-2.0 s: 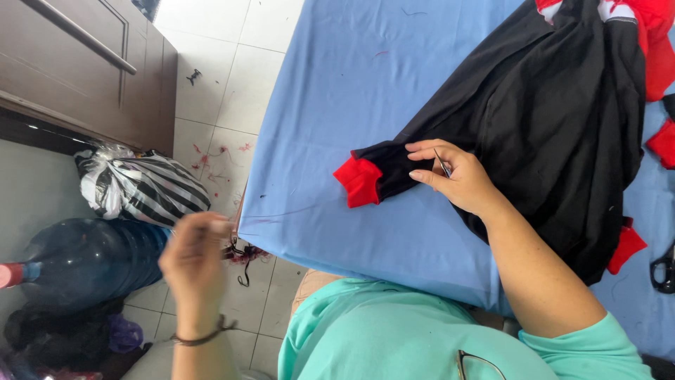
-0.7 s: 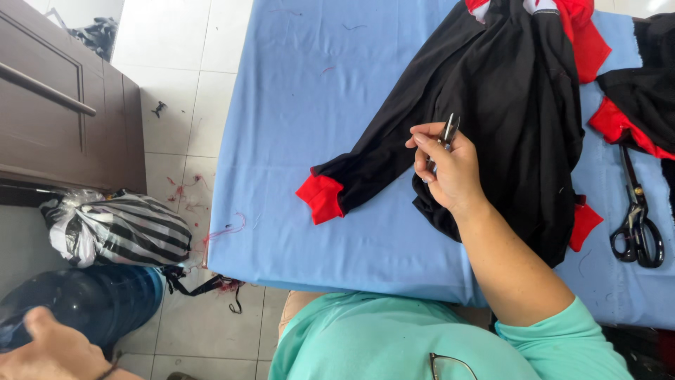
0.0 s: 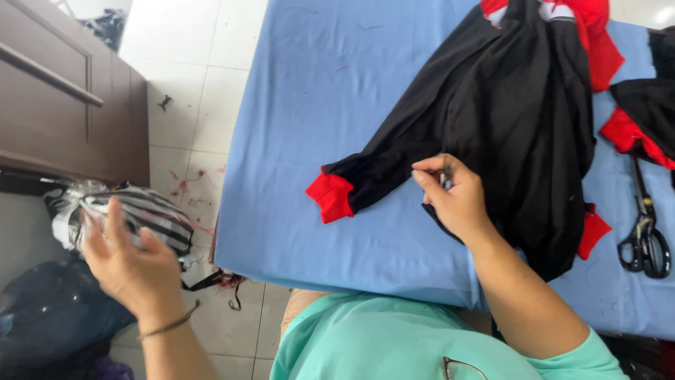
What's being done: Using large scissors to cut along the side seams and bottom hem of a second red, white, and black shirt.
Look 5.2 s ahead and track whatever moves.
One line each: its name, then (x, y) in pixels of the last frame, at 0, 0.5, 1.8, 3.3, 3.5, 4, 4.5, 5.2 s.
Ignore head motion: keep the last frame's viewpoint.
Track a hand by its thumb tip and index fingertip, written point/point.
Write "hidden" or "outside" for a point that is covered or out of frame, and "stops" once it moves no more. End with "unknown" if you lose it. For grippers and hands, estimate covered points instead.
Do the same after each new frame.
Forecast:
black, red and white shirt: (508, 127) (519, 119) (539, 109) (429, 108) (417, 107) (406, 103) stops
small silver thread snips: (445, 176) (439, 166) (427, 224) hidden (544, 209) (633, 268) (619, 262) (512, 157)
left hand: (140, 222)/(127, 204) (191, 208)/(185, 197) (245, 143)/(223, 139) (470, 267)/(466, 252) (467, 269)/(467, 259) (437, 210)/(441, 195) (436, 84)/(434, 65) (457, 142)/(465, 134)
right hand: (413, 175)/(413, 171) (417, 154)/(423, 164) (405, 223)/(405, 197) (518, 266)/(517, 274) (521, 199)/(526, 193) (583, 251)/(576, 271) (560, 241)/(551, 251) (471, 151)/(474, 150)

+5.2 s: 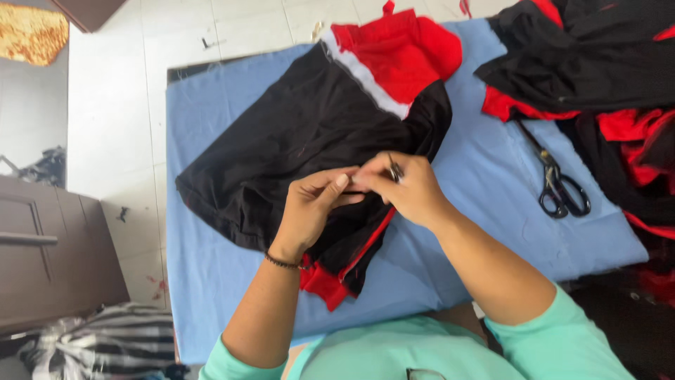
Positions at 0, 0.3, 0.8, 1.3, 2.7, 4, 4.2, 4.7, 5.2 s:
black, red and white shirt: (316, 142) (316, 142) (316, 142) (316, 142) (316, 142) (321, 163) (320, 162) stops
small silver thread snips: (395, 170) (381, 205) (389, 277) (423, 249) (419, 240) (470, 250) (437, 259) (437, 218) (549, 201)
left hand: (346, 175)/(353, 164) (325, 234)/(321, 221) (149, 338)/(132, 343) (351, 237)/(348, 226) (79, 368)/(72, 342) (365, 335)/(363, 321) (356, 312)/(344, 297) (310, 283)/(308, 279) (286, 281)/(290, 270)
right hand: (362, 178)/(364, 175) (343, 218)/(341, 215) (361, 283)/(358, 283) (387, 257)/(387, 256) (399, 237)/(399, 233) (444, 251)/(441, 238) (408, 258)/(408, 256) (422, 210)/(412, 209) (544, 186)/(535, 161)

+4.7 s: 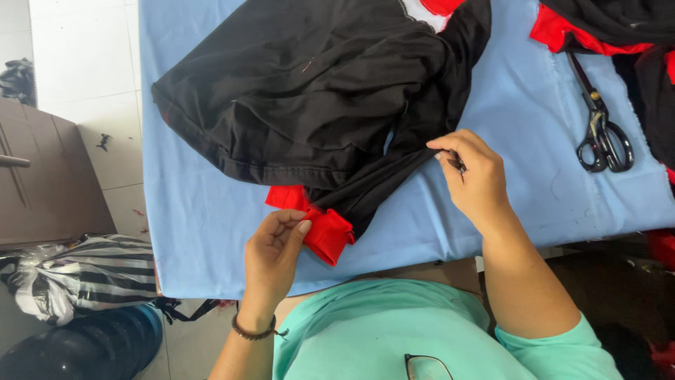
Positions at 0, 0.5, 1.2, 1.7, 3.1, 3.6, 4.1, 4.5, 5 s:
black, red and white shirt: (322, 74) (323, 70) (325, 64) (366, 39) (388, 55) (326, 37) (341, 91) (335, 92) (340, 94)
small silver thread snips: (456, 160) (602, 145) (433, 216) (529, 162) hidden hidden (532, 90) stops
large black scissors: (597, 114) (597, 114) (597, 114) (597, 114) (597, 114) (597, 114) (597, 114) (594, 127) (602, 181)
left hand: (305, 222)/(303, 217) (279, 216)/(283, 204) (364, 158)/(361, 177) (374, 104)/(372, 70) (374, 120)/(377, 93) (137, 53)/(117, 45) (318, 216)/(324, 215) (375, 222)/(370, 220) (357, 205)/(366, 194)
right hand: (440, 149)/(430, 147) (598, 127)/(594, 94) (403, 184)/(399, 185) (465, 131)/(496, 109) (541, 181)/(530, 185) (495, 264)/(486, 257) (585, 106)/(604, 82) (591, 162)/(606, 151) (591, 231)/(588, 217)

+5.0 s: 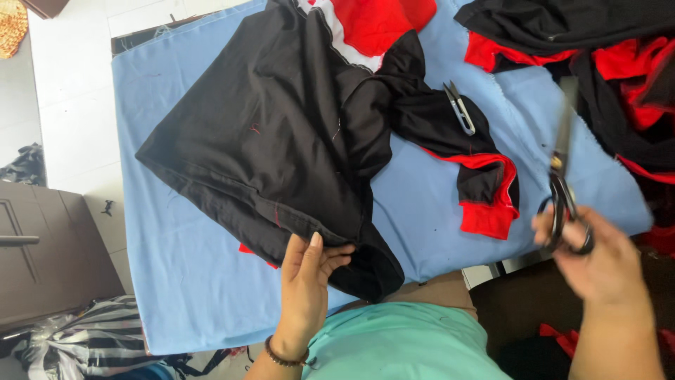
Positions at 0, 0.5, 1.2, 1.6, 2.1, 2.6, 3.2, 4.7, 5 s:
large black scissors: (559, 179) (446, 266) (441, 274) (438, 276) (437, 278) (434, 275) (429, 272) (410, 264) (426, 274)
left hand: (320, 236)/(329, 224) (358, 249)/(352, 243) (364, 260)/(359, 252) (362, 258)/(360, 252) (365, 260)/(357, 256) (359, 259)/(354, 251) (364, 261)/(359, 257) (363, 264)/(348, 249) (349, 259)/(351, 257)
right hand: (559, 229)/(555, 215) (439, 321)/(471, 293) (442, 312)/(479, 297) (440, 317)/(476, 303) (436, 320)/(472, 303) (432, 315)/(465, 296) (428, 308)/(461, 295) (412, 299)/(444, 287) (420, 309)/(446, 292)

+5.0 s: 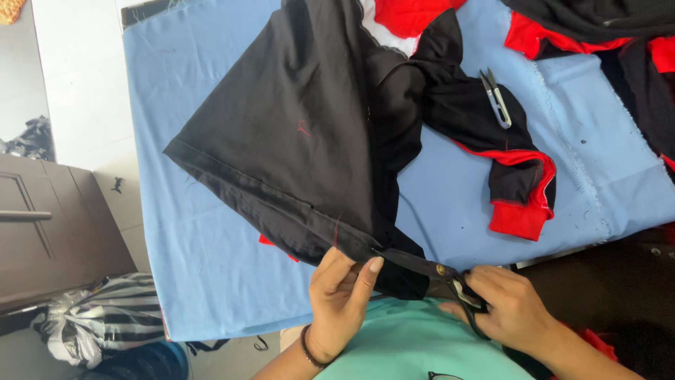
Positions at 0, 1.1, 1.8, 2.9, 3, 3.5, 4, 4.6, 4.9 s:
large black scissors: (448, 274) (429, 268) (425, 259) (419, 252) (419, 252) (417, 250) (415, 247) (413, 242) (413, 242)
left hand: (375, 262)/(377, 260) (371, 259)/(367, 257) (379, 260)/(362, 255) (353, 242)/(353, 227) (353, 239)/(353, 225) (361, 245)/(357, 235) (355, 240)/(353, 230) (353, 238)/(349, 224) (356, 237)/(351, 222)
right hand: (442, 310)/(469, 293) (423, 308)/(455, 292) (422, 295)/(455, 286) (414, 294)/(449, 280) (412, 297)/(449, 279) (411, 296)/(448, 276) (410, 292)/(446, 272) (409, 285)/(443, 270) (407, 288)/(442, 266)

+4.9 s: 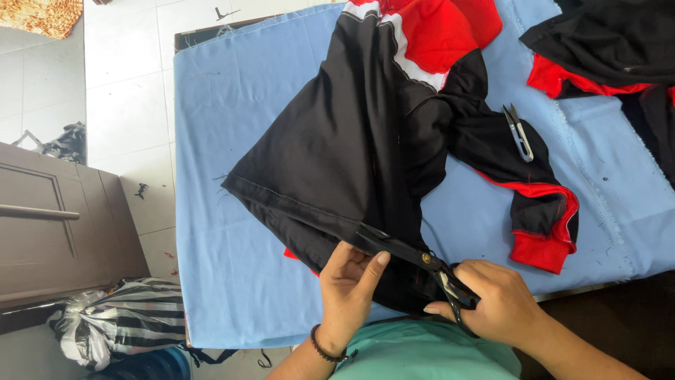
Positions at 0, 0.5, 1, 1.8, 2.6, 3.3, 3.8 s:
black, red and white shirt: (366, 148) (367, 147) (369, 147) (382, 150) (451, 154) (389, 165) (385, 168)
large black scissors: (435, 264) (438, 262) (435, 259) (539, 180) outside (555, 251) (487, 288)
left hand: (384, 255)/(380, 240) (385, 253)/(379, 241) (383, 250)/(380, 239) (377, 209)/(381, 209) (256, 169)/(270, 154) (369, 292)/(375, 274) (363, 263)/(358, 291)
right hand: (427, 310)/(463, 291) (431, 306)/(468, 292) (430, 302)/(465, 288) (491, 225)/(509, 221) outside (514, 292)/(528, 285) (480, 311)/(524, 310)

